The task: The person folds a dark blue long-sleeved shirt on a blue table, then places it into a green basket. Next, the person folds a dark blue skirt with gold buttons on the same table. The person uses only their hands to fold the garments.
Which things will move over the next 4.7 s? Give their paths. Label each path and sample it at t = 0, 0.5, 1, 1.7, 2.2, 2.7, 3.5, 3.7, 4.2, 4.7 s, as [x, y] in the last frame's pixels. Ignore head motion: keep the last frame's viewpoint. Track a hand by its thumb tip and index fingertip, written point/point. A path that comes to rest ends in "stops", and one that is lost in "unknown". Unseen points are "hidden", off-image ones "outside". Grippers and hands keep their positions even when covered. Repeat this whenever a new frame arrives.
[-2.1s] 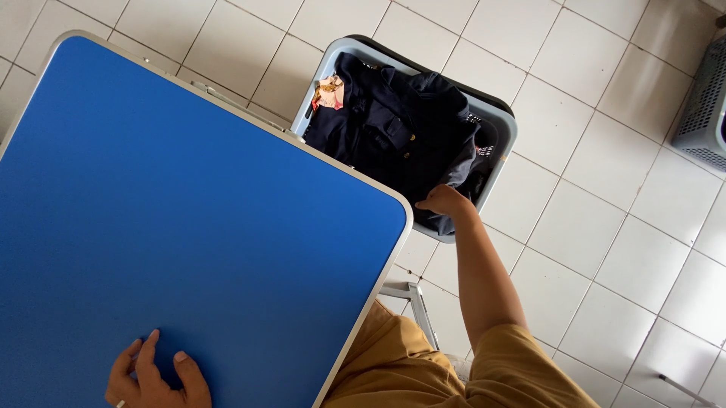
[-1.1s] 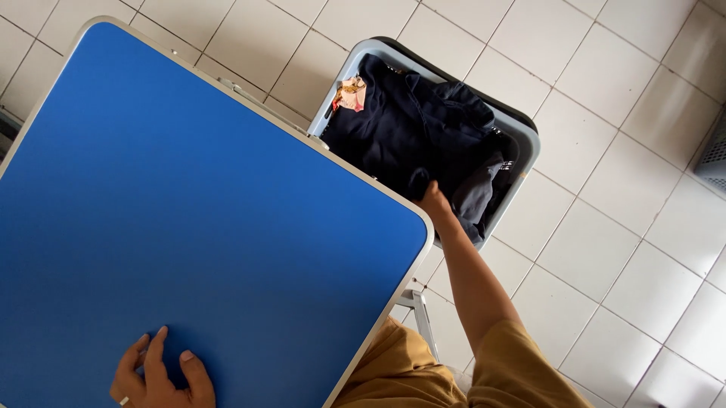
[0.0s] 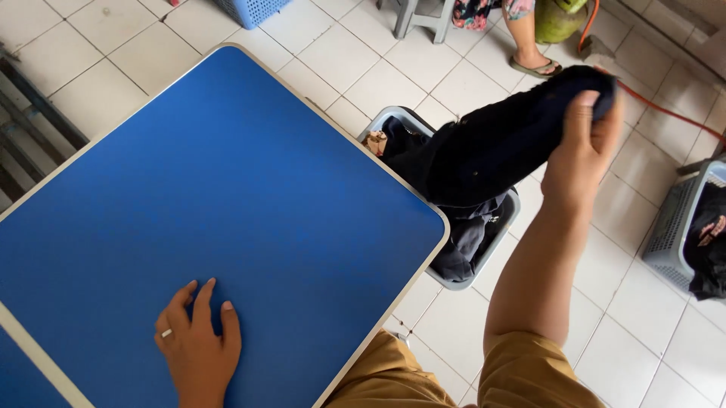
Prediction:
dark blue skirt with gold buttons: [493, 142] [468, 152] [446, 91] [121, 311] [203, 266] [156, 304] [156, 287] [162, 280] [143, 285] [176, 270]
left hand: [225, 305]/[211, 283] [224, 307]/[212, 284] [224, 310]/[212, 287] [140, 351]/[69, 339] [138, 324]/[120, 321] [52, 395]/[58, 369] outside outside outside outside
right hand: [590, 92]/[593, 72] [540, 102]/[536, 96] outside outside [332, 255]/[316, 213] [339, 128]/[318, 121] [258, 149]/[274, 115] [289, 147]/[303, 117] [322, 96]/[312, 80] [339, 133]/[376, 137]

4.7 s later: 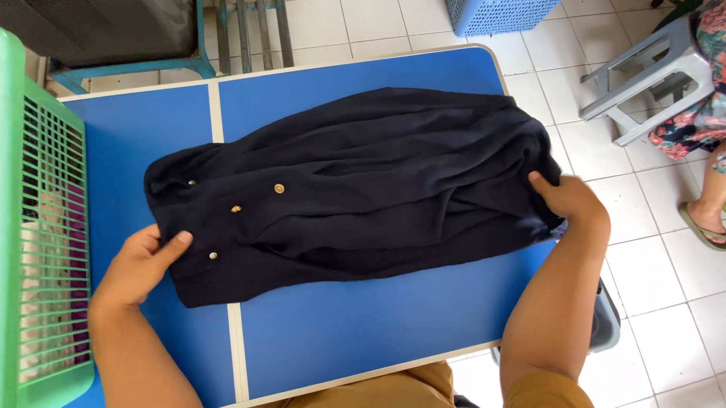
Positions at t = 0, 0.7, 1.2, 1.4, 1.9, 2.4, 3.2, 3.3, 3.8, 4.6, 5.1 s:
dark blue skirt with gold buttons: [357, 190] [358, 185] [347, 175] [344, 180] [348, 196] [358, 195] [339, 208] [342, 202] [341, 204] [349, 210] [345, 210]
left hand: [186, 233]/[195, 223] [194, 250]/[181, 193] [125, 208]/[133, 196] [123, 228]/[126, 228] [145, 177]/[146, 202] [173, 182]/[162, 184] [143, 180]/[131, 165] [160, 181]/[145, 160] [138, 195]/[115, 198] [137, 188]/[125, 174] [157, 198]/[117, 163]
right hand: [533, 171]/[554, 194] [572, 135]/[602, 127] [566, 142]/[578, 168] [568, 157]/[575, 181] [532, 127]/[563, 121] [560, 129]/[576, 130] [589, 130]/[583, 136] [556, 141]/[569, 161] [649, 143]/[623, 138] [605, 137]/[602, 158] [630, 134]/[663, 113]

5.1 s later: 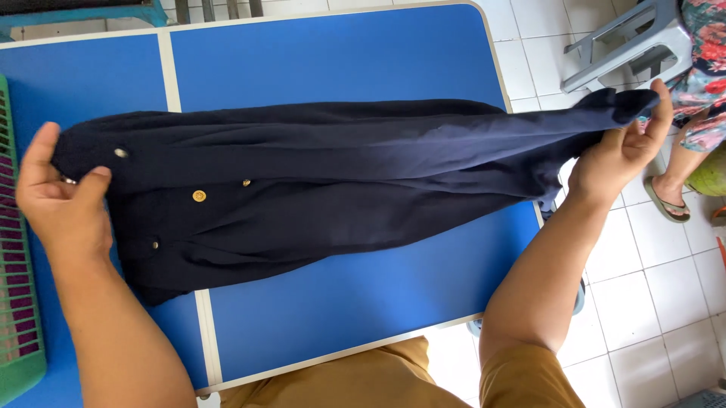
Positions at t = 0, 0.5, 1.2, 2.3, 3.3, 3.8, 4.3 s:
dark blue skirt with gold buttons: [323, 184] [325, 186] [329, 187] [325, 184] [327, 147] [333, 150] [348, 156]
left hand: [105, 168]/[49, 126] [119, 181]/[100, 168] [65, 162]/[41, 141] [35, 127]/[45, 132] [75, 102]/[65, 108] [154, 222]/[132, 233] [100, 227]/[121, 243]
right hand: [623, 107]/[658, 86] [591, 153]/[605, 150] [593, 133]/[591, 136] [661, 99]/[655, 87] [506, 115]/[544, 95] [544, 147]/[552, 158] [604, 132]/[595, 144]

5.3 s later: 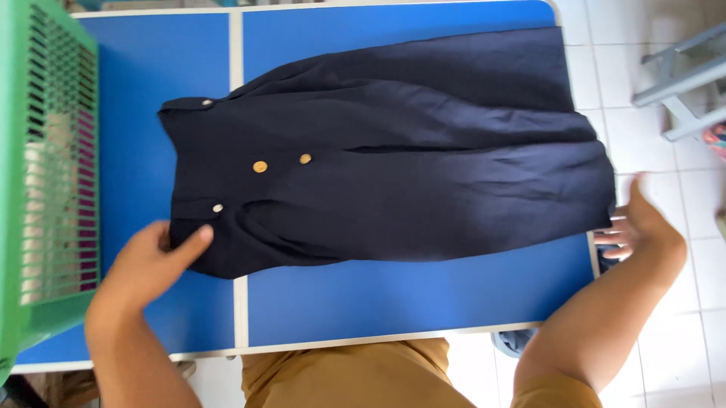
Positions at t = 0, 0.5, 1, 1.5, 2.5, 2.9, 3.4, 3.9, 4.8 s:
dark blue skirt with gold buttons: [391, 159] [398, 144] [380, 175] [376, 180] [367, 171] [366, 162] [368, 188] [361, 191] [372, 172]
left hand: [209, 228]/[198, 248] [129, 192]/[137, 176] [149, 232]/[142, 231] [171, 160]/[129, 161] [197, 152]/[181, 162] [169, 189]/[151, 157] [176, 213]/[130, 213] [191, 128]/[166, 129] [169, 107]/[125, 97]
right hand: [643, 165]/[608, 208] [696, 154]/[699, 161] [680, 209]/[691, 239] [603, 193]/[616, 236] [618, 176]/[607, 239] [630, 176]/[648, 177] [608, 173]/[644, 165] [520, 68]/[528, 71] [460, 169]/[469, 128]

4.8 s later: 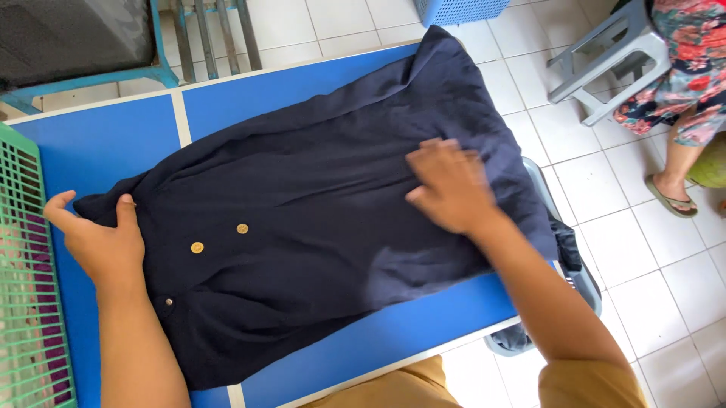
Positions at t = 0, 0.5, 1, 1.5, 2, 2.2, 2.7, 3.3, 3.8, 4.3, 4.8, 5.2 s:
dark blue skirt with gold buttons: [335, 215] [333, 218] [343, 223] [345, 242] [334, 276] [334, 276] [334, 276] [334, 276] [316, 255] [317, 244] [315, 288] [364, 293]
left hand: [123, 196]/[76, 197] [130, 199]/[73, 194] [179, 336]/[133, 364] [78, 340]/[73, 341] [124, 367]/[96, 339] [162, 319]/[117, 301] [170, 314]/[124, 299] [161, 315]/[118, 300] [156, 376]/[150, 336] [151, 357]/[142, 346] [100, 313]/[77, 281] [6, 296]/outside
right hand: [411, 199]/[412, 160] [516, 187]/[536, 203] [546, 229]/[550, 252] [590, 220]/[609, 227] [554, 228]/[577, 216] [507, 216]/[539, 199] [507, 217]/[534, 205] [508, 225]/[544, 207] [514, 271]/[507, 258] [538, 253]/[523, 225] [593, 294]/[621, 217] [648, 214]/[664, 161]

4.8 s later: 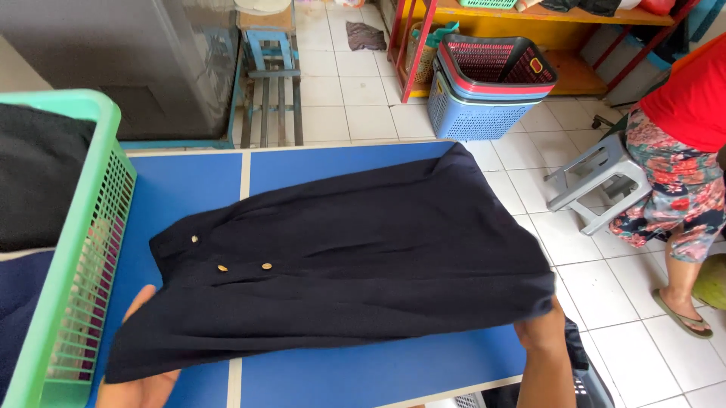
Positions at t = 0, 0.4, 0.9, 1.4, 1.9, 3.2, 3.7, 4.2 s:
dark blue skirt with gold buttons: [346, 266] [376, 305] [342, 309] [340, 250] [349, 253] [354, 244] [362, 251] [366, 248]
left hand: [150, 302]/[140, 274] [59, 292]/[49, 280] [87, 264]/[85, 276] [163, 189]/[155, 202] [214, 221]/[185, 207] [219, 246]/[180, 234] [192, 313]/[163, 328] [204, 342]/[186, 316]
right hand: [564, 319]/[582, 261] [605, 264]/[611, 225] [570, 222]/[565, 203] [485, 166]/[497, 143] [464, 218]/[481, 204] [518, 264]/[544, 252] [545, 280]/[549, 304] [538, 326]/[547, 299]

